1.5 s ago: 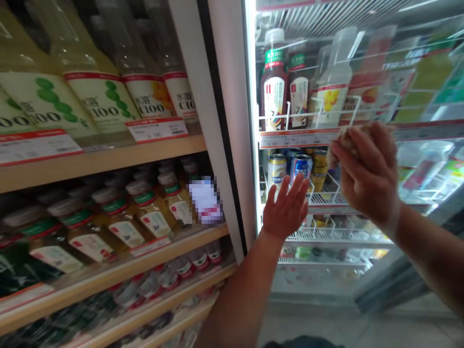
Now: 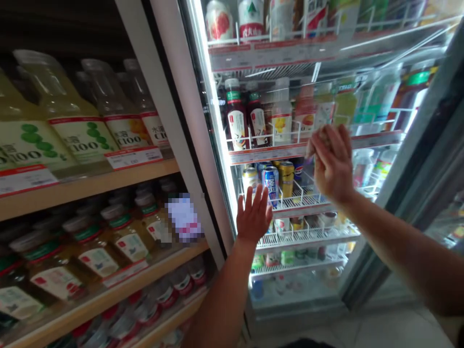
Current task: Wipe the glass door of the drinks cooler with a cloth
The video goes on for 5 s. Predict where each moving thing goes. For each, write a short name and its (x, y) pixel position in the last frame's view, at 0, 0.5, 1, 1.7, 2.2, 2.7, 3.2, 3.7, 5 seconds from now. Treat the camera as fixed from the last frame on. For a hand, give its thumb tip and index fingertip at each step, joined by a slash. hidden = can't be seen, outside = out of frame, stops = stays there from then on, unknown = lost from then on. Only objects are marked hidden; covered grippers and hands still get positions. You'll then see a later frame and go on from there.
crumpled beige cloth: (323, 141) (321, 172) (325, 187) (378, 157) (382, 178) (359, 200) (340, 201) (333, 191) (323, 186)
left hand: (269, 206)/(266, 189) (269, 204)/(267, 188) (267, 203)/(267, 188) (268, 204)/(268, 189) (271, 205)/(258, 184) (278, 206)/(254, 183) stops
right hand: (316, 159)/(315, 140) (319, 184)/(320, 170) (326, 195)/(323, 185) (365, 175)/(373, 159) (377, 191)/(372, 175) (362, 205)/(348, 193) (340, 209)/(324, 200) (331, 203)/(317, 193) (325, 198)/(310, 188)

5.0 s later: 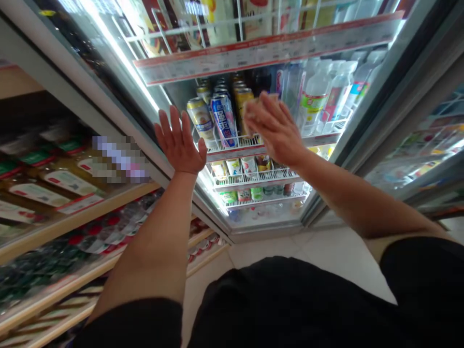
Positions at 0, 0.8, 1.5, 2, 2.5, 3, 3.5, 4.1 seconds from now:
crumpled beige cloth: (257, 114) (265, 128) (252, 86) (245, 111) (261, 121) (310, 105) (272, 121) (237, 123)
left hand: (205, 140)/(183, 116) (204, 140)/(182, 116) (201, 141)/(183, 116) (200, 141)/(184, 116) (200, 141)/(184, 117) (200, 141)/(184, 116) (200, 141)/(183, 115) (254, 157)/(262, 136)
right hand: (260, 131)/(242, 117) (268, 138)/(250, 125) (254, 113)/(234, 86) (250, 129)/(227, 110) (267, 132)/(247, 117) (307, 120)/(297, 100) (276, 136)/(258, 123) (245, 148)/(244, 112)

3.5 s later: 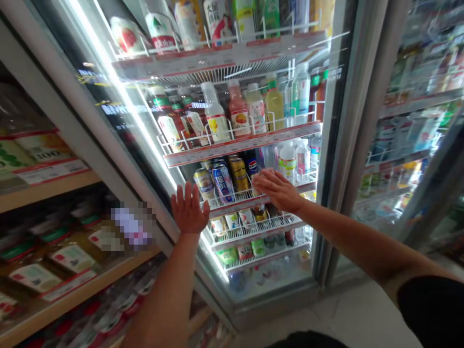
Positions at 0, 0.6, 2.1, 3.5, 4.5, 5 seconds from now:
crumpled beige cloth: (261, 182) (237, 188) (247, 186) (186, 193) (191, 177) (215, 174)
left hand: (207, 202)/(196, 185) (252, 211)/(255, 197) (251, 196)/(254, 180) (195, 201)/(187, 186) (200, 191)/(195, 176) (220, 188)/(222, 173)
right hand: (266, 192)/(251, 186) (243, 204)/(241, 182) (284, 182)/(278, 169) stops

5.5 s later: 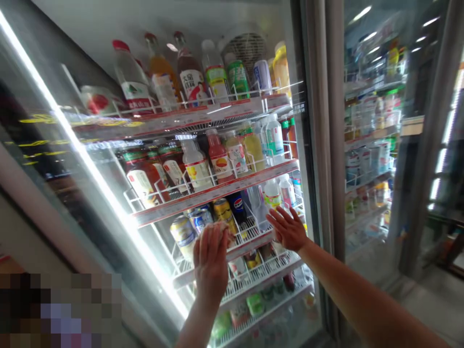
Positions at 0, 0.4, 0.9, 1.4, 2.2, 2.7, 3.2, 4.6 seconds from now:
crumpled beige cloth: (218, 235) (238, 222) (235, 225) (198, 220) (159, 203) (186, 166) (214, 194) (186, 292)
left hand: (214, 242)/(223, 226) (235, 232)/(246, 214) (232, 233)/(247, 218) (198, 236)/(212, 220) (165, 220)/(171, 201) (197, 188)/(206, 169) (216, 209)/(225, 191) (179, 298)/(193, 283)

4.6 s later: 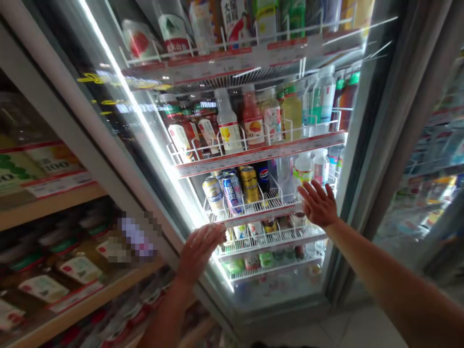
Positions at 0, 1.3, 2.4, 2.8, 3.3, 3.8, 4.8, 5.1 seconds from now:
crumpled beige cloth: (215, 235) (243, 202) (273, 162) (270, 127) (307, 85) (337, 118) (328, 190) (332, 166)
left hand: (209, 237)/(221, 230) (237, 205)/(255, 200) (237, 207)/(239, 193) (238, 209)/(239, 194) (241, 208)/(240, 193) (240, 210)/(240, 194) (240, 209)/(237, 192) (240, 210)/(235, 192)
right hand: (304, 200)/(300, 188) (303, 200)/(299, 187) (284, 169)/(269, 158) (278, 139)/(259, 125) (308, 103)/(293, 89) (340, 135)/(325, 123) (325, 197)/(322, 187) (328, 179)/(319, 171)

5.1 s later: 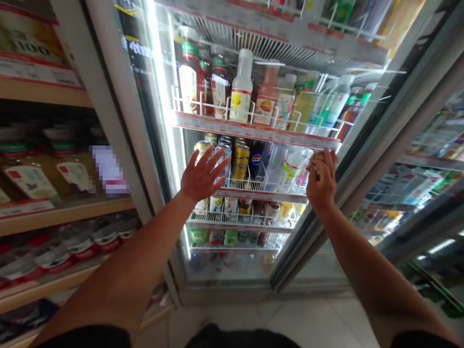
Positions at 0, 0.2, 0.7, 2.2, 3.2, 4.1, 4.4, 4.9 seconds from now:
crumpled beige cloth: (319, 161) (294, 176) (276, 168) (242, 124) (250, 124) (294, 150) (285, 175) (346, 128)
right hand: (312, 173)/(307, 164) (290, 184)/(283, 176) (276, 178)/(265, 168) (240, 139)/(232, 108) (255, 141)/(235, 119) (291, 165)/(286, 150) (290, 183)/(275, 175) (333, 143)/(342, 122)

